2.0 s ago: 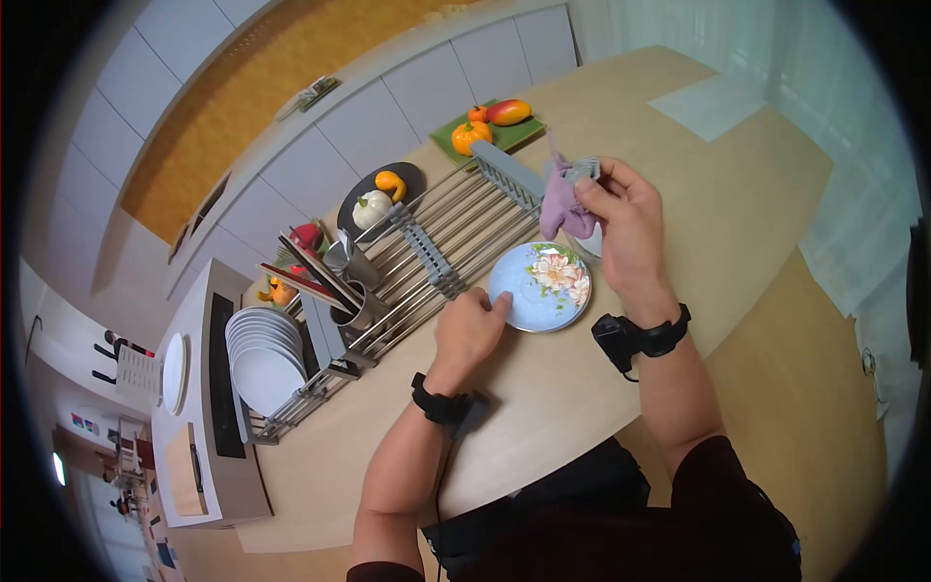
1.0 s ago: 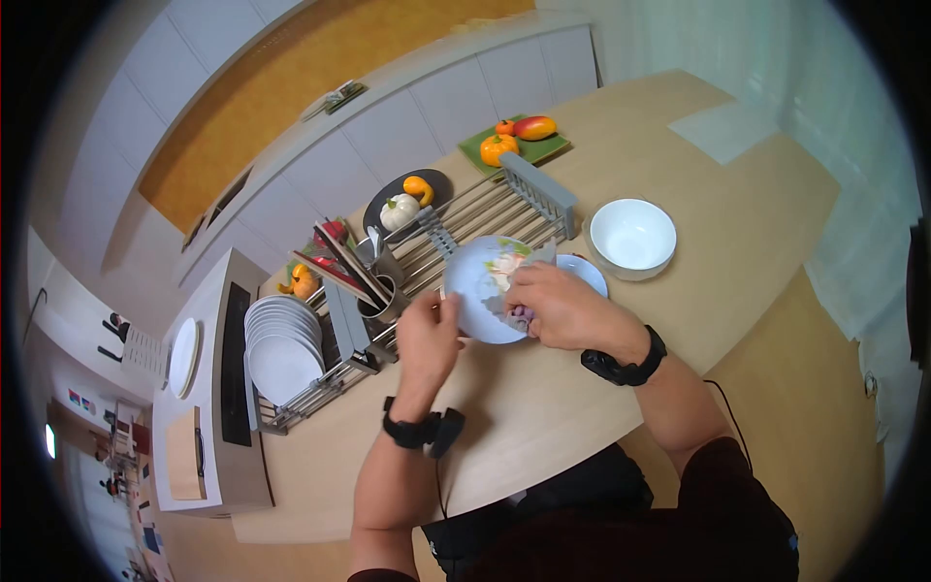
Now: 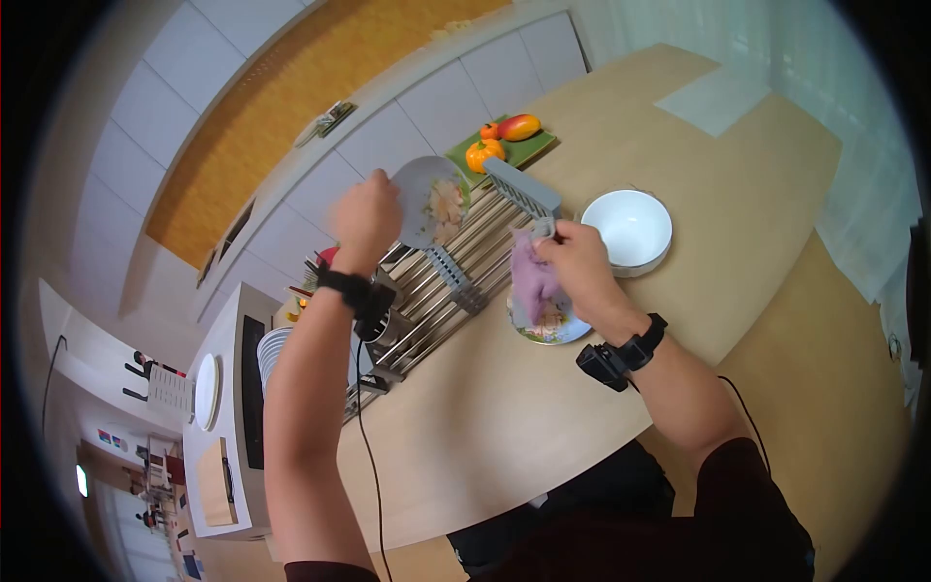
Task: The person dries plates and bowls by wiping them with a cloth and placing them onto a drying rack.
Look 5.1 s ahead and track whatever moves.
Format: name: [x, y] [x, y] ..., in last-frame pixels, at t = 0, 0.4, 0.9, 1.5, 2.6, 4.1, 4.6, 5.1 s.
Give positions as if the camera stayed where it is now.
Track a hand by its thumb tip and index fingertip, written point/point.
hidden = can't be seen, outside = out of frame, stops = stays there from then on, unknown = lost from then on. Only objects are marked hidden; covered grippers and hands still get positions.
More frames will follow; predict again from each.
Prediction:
blue floral plate: [431, 202] [456, 204] [454, 208] [452, 206] [442, 212] hidden hidden hidden
blue floral plate: [551, 316] [551, 316] [551, 316] [551, 316] [522, 319] [449, 209] stops
left hand: [392, 188]/[383, 187] [427, 191]/[425, 186] [423, 197]/[421, 191] [414, 204]/[410, 181] [505, 313]/[507, 322] [414, 198]/[405, 192] [430, 199]/[424, 194] [426, 196]/[420, 190]
right hand: [536, 244]/[536, 249] [535, 244]/[531, 244] [532, 241]/[533, 248] [543, 227]/[539, 224] [531, 282]/[527, 263] [524, 255]/[522, 253] [521, 262]/[521, 258] [530, 247]/[531, 247]

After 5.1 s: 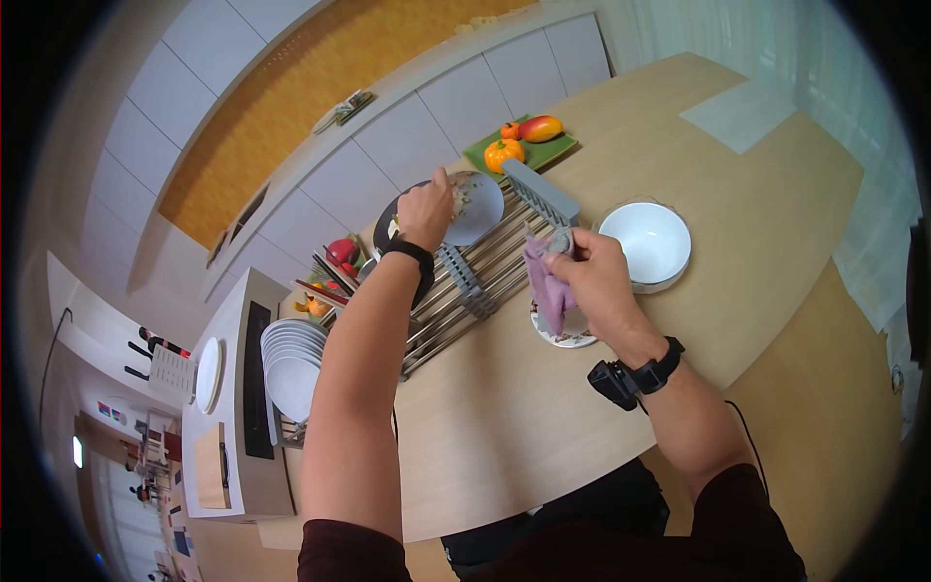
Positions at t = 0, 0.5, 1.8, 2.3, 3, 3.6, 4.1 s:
purple and grey cloth: [548, 282] [560, 262] [520, 323] [495, 354] [526, 305] [521, 308] [518, 306]
white plate with red rose pattern: [564, 322] [564, 322] [466, 316] [485, 303] [462, 209] [470, 207] [473, 206]
left hand: [441, 194]/[436, 188] [443, 194]/[426, 173] [454, 324]/[442, 325] [452, 301]/[445, 294] [438, 206]/[438, 191] [442, 208]/[437, 192] [452, 200]/[434, 192]
right hand: [546, 256]/[548, 256] [564, 240]/[564, 240] [528, 329]/[513, 321] [508, 281]/[486, 284] [529, 282]/[523, 279] [523, 287]/[521, 286] [525, 287]/[524, 288]

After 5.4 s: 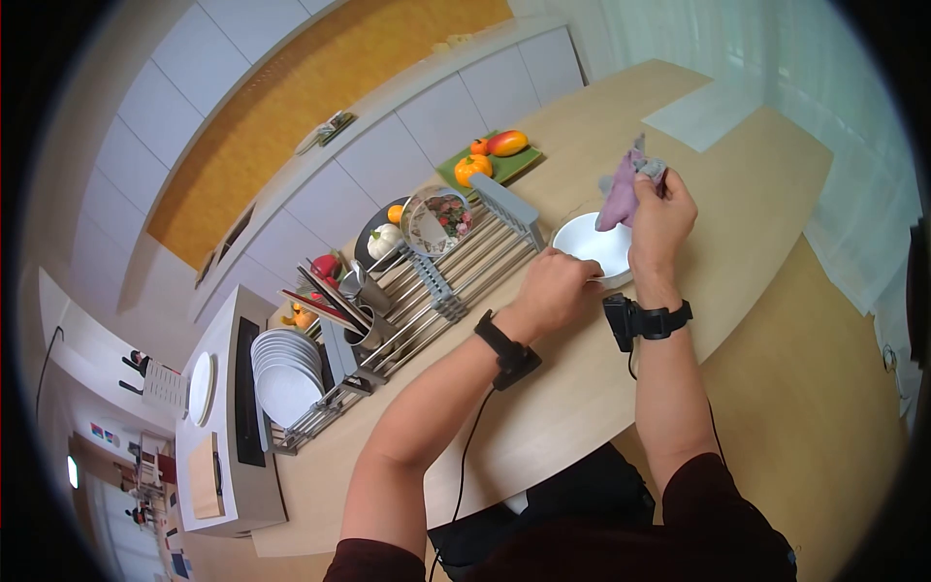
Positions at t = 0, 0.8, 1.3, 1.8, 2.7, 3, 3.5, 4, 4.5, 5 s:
purple and grey cloth: [624, 186] [572, 161] [562, 221] [515, 248] [546, 217] [543, 220] [539, 222] [536, 224] stops
white bowl: [592, 246] [557, 203] [496, 231] [470, 214] [453, 227] [458, 235] [464, 238] stops
left hand: [592, 287]/[594, 277] [547, 204]/[550, 206] [440, 251]/[462, 246] [476, 252]/[467, 237] [427, 200]/[431, 204] [438, 206]/[443, 212] [452, 208]/[456, 217] [448, 206]/[453, 211] [460, 215]/[460, 218] [455, 215]/[453, 214]
right hand: [642, 172]/[641, 166] [579, 187]/[574, 156] [560, 195]/[534, 193] [516, 234]/[508, 222] [563, 197]/[561, 188] [558, 201]/[557, 191] [553, 205]/[552, 193] [550, 208]/[549, 194] stops

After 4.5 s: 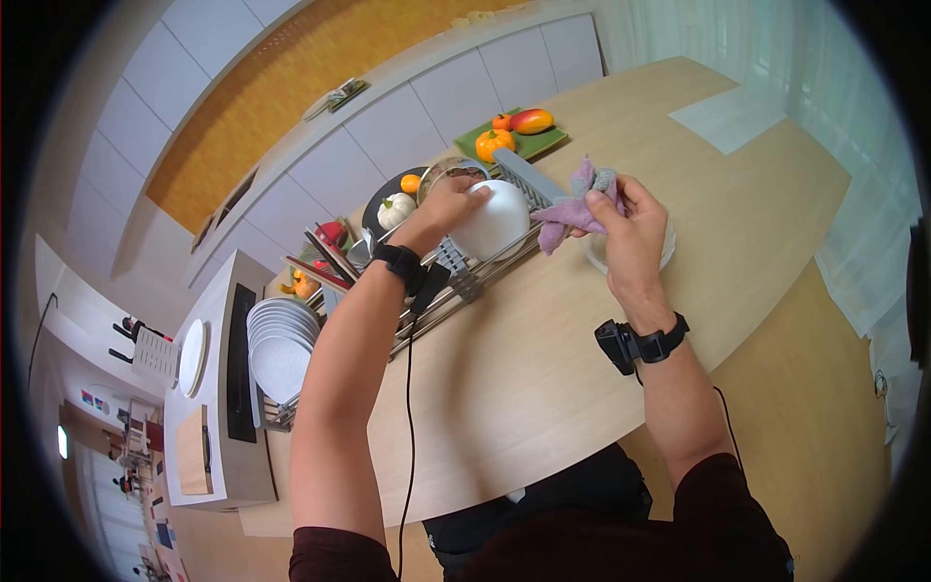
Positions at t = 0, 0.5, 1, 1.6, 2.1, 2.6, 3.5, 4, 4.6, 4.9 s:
purple and grey cloth: [575, 207] [572, 208] [570, 210] [564, 214] stops
white bowl: [490, 220] [490, 219] [491, 219] [494, 218] [495, 218] [495, 216] [474, 207] stops
left hand: [487, 189]/[485, 192] [482, 188]/[478, 188] [459, 193]/[454, 201] [497, 218]/[471, 180] [495, 229]/[470, 184] [492, 216]/[498, 190] [457, 187]/[466, 166] [452, 193]/[442, 172] [439, 190]/[429, 176] [438, 189]/[430, 178]
right hand: [592, 193]/[589, 178] [589, 194]/[587, 180] [586, 196]/[582, 182] [579, 199]/[577, 185] [580, 200]/[577, 185] [580, 200]/[578, 186] [575, 202]/[573, 188] stops

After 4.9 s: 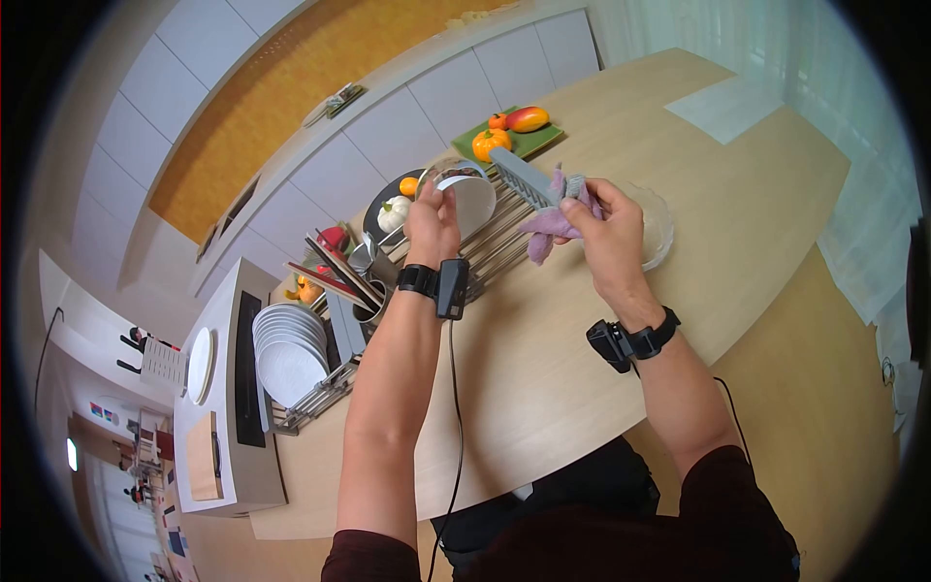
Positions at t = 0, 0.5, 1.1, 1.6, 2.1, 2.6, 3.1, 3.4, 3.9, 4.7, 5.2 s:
purple and grey cloth: [554, 215] [554, 217] [553, 217] [554, 218] [553, 220] [553, 219] [554, 220] [553, 219] [632, 171] [613, 264] [610, 209]
clear glass bowl: [637, 227] [637, 227] [637, 227] [637, 227] [637, 227] [637, 227] [637, 227] [637, 227] [637, 227] [617, 230] [592, 269]
left hand: [435, 191]/[427, 180] [440, 183]/[442, 175] [438, 184]/[446, 190] [438, 201]/[433, 188] [436, 207]/[418, 193] [437, 213]/[419, 198] [441, 215]/[425, 197] [441, 216]/[425, 198] [531, 233]/[528, 220] [599, 257]/[599, 238] [563, 286]/[563, 248]
right hand: [565, 200]/[565, 187] [564, 201]/[563, 188] [563, 202]/[562, 190] [562, 203]/[561, 191] [562, 203]/[560, 190] [562, 203]/[561, 190] [561, 202]/[561, 191] [562, 203]/[561, 189] [651, 163]/[651, 152] [625, 259]/[626, 260] [622, 194]/[604, 182]

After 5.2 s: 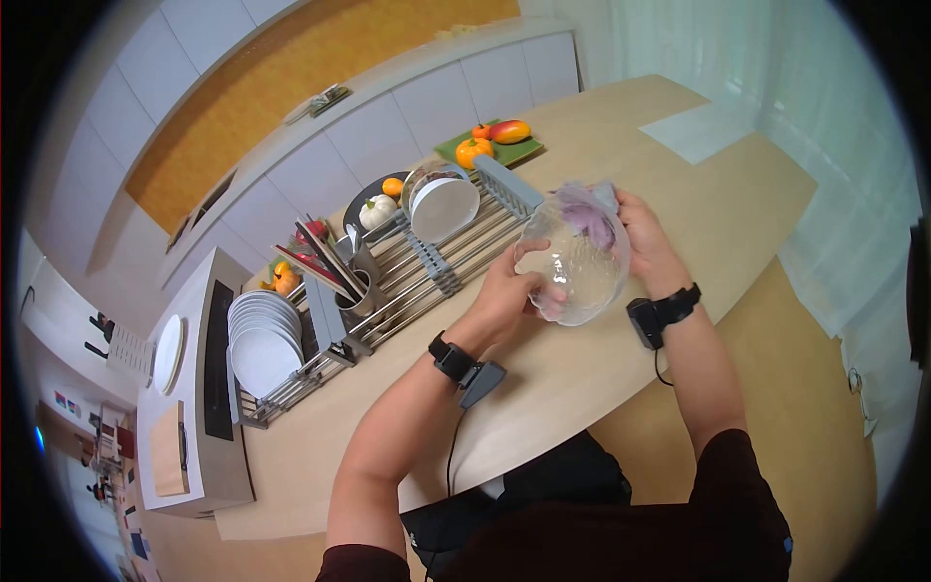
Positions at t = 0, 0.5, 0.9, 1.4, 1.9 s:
purple and grey cloth: [588, 212] [529, 290] [476, 262] [555, 203] [541, 213]
clear glass bowl: [573, 259] [452, 218] [487, 244] [437, 199] [465, 200]
left hand: [542, 279]/[542, 247] [450, 254]/[436, 223] [452, 258]/[440, 215] [411, 202]/[421, 160] [435, 219]/[448, 175]
right hand: [599, 199]/[583, 188] [535, 280]/[516, 267] [495, 266]/[479, 253] [559, 204]/[558, 194] [548, 213]/[547, 202]

